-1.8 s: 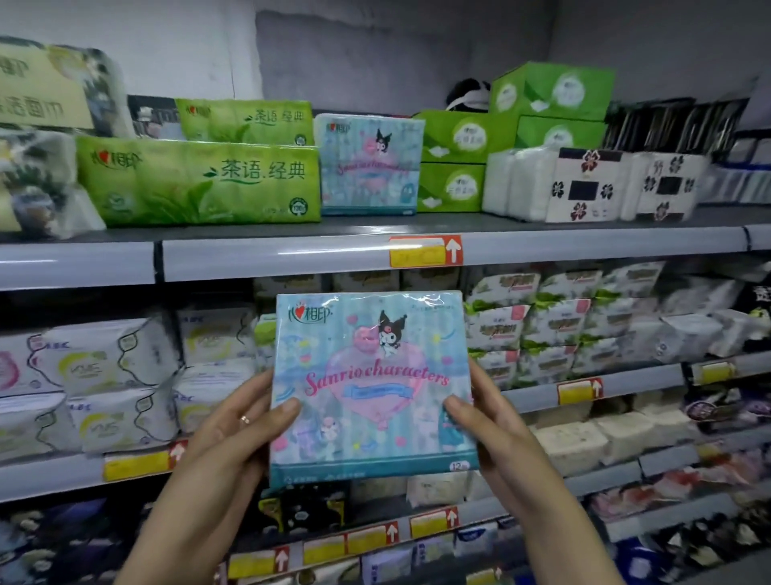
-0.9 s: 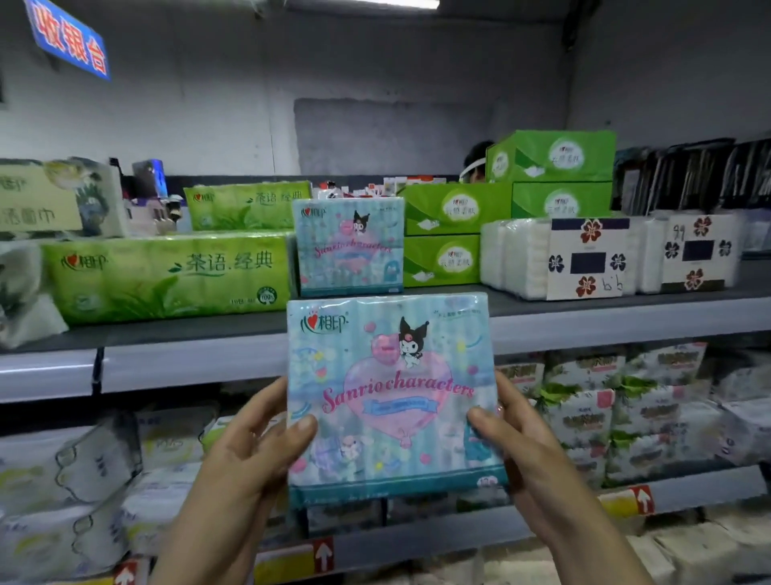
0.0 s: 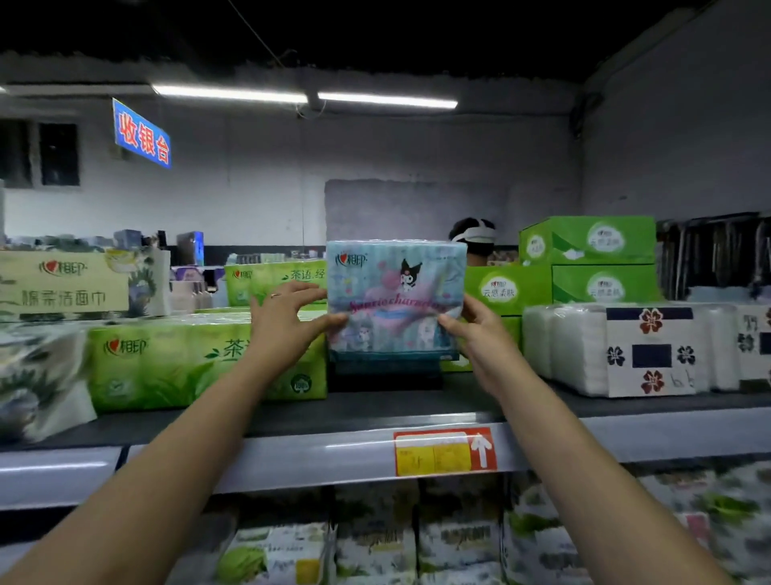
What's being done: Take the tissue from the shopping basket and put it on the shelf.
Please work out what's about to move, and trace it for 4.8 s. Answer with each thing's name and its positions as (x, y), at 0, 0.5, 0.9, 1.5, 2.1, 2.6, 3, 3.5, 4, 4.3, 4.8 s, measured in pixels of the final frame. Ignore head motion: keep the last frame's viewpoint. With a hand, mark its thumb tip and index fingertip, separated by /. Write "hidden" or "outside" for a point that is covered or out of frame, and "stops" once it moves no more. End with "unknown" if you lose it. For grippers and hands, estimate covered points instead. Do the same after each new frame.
blue Sanrio tissue pack: (395, 298) (387, 320) (387, 335) stops
left hand: (351, 309)/(335, 292) (351, 328)/(331, 312) (353, 343)/(326, 296) (354, 342)/(326, 270) (322, 309)/(300, 269) (349, 318)/(326, 272) (307, 358)/(257, 271) (209, 375)/(134, 268) outside outside outside
right hand: (436, 318)/(436, 291) (428, 332)/(425, 313) (425, 343)/(423, 324) (423, 338)/(442, 311) (441, 310)/(459, 286) (448, 306)/(474, 272) (455, 307)/(472, 267) (446, 334)/(462, 278) (387, 480)/(427, 407) (353, 577)/(394, 500) outside

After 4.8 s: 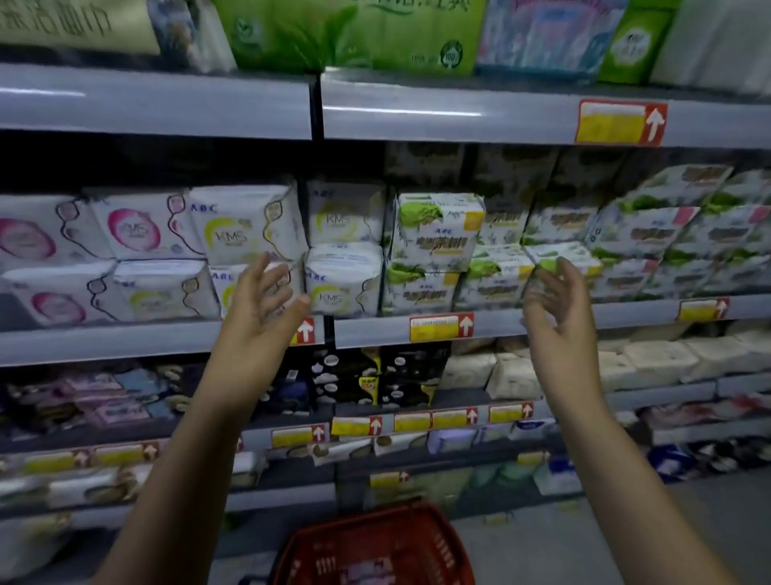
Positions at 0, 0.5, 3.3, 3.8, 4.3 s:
blue Sanrio tissue pack: (369, 572) (369, 572) hidden (369, 578) (384, 539)
left hand: (303, 291)/(269, 243) (353, 386)/(347, 365) unknown
right hand: (529, 289)/(557, 250) (490, 400)/(499, 369) unknown

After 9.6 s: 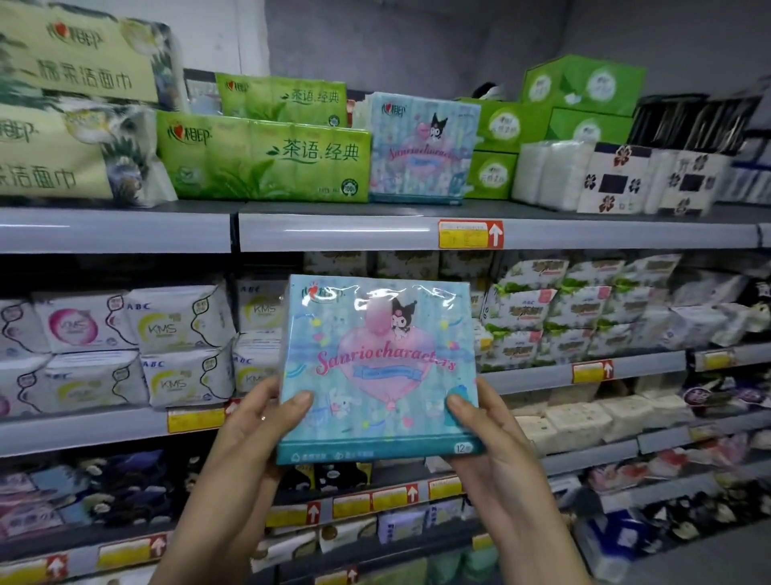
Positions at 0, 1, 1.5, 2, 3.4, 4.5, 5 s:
blue Sanrio tissue pack: (378, 368) (495, 288) (498, 251) (480, 183) (436, 136) (424, 160) (426, 162)
left hand: (315, 428)/(327, 374) (505, 318)/(453, 294) (497, 278)/(450, 253) (465, 199)/(431, 184) (411, 149)/(386, 135) (397, 175)/(389, 146) (397, 163)/(388, 149)
right hand: (449, 421)/(432, 371) (579, 314)/(527, 291) (579, 280)/(533, 254) (535, 217)/(531, 197) (468, 163)/(469, 143) (460, 181)/(467, 159) (464, 180)/(470, 153)

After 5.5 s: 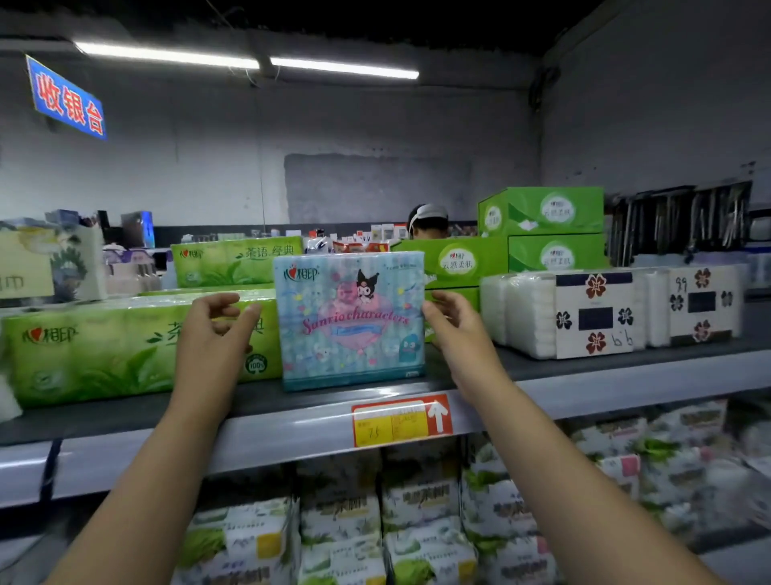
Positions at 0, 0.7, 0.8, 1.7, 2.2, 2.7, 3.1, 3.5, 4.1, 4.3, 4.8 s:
left hand: (254, 298)/(239, 291) (255, 317)/(254, 313) (256, 317)/(254, 313) (156, 406)/(140, 391) (158, 560)/(168, 503) outside outside outside outside outside outside
right hand: (422, 299)/(426, 290) (403, 314)/(414, 293) (408, 309)/(419, 289) (451, 325)/(455, 303) (501, 440)/(496, 408) (525, 551)/(506, 526) outside outside outside outside outside

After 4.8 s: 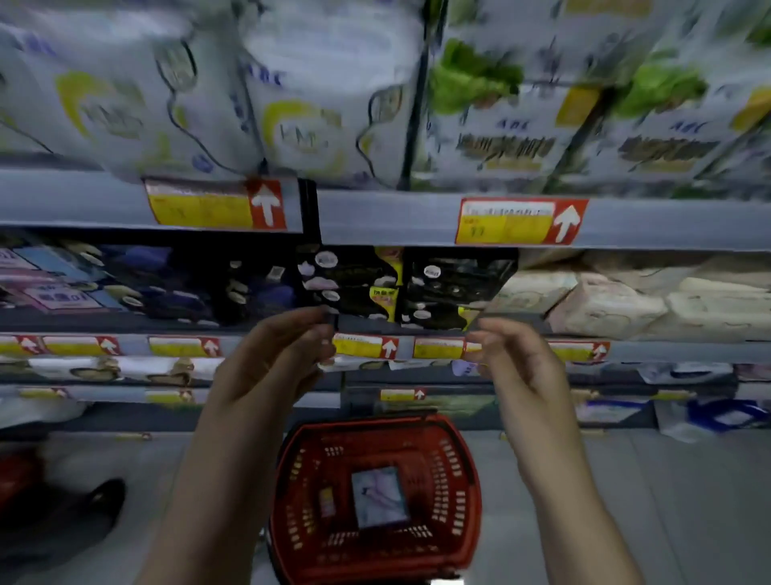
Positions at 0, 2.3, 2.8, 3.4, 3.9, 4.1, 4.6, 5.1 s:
blue Sanrio tissue pack: (379, 497) (381, 498) (378, 498) (395, 481) (394, 471) (407, 459) (473, 439) (536, 433)
left hand: (329, 357)/(339, 320) (370, 504)/(369, 503) (366, 504)/(367, 500) (380, 494)/(377, 484) (357, 506)/(351, 476) (362, 510)/(356, 466) (387, 508)/(386, 405) (394, 551)/(391, 359)
right hand: (481, 334)/(470, 324) (390, 492)/(391, 495) (393, 496)/(392, 497) (419, 486)/(419, 482) (434, 485)/(435, 467) (454, 483)/(459, 460) (576, 513)/(576, 454) (671, 521)/(656, 395)

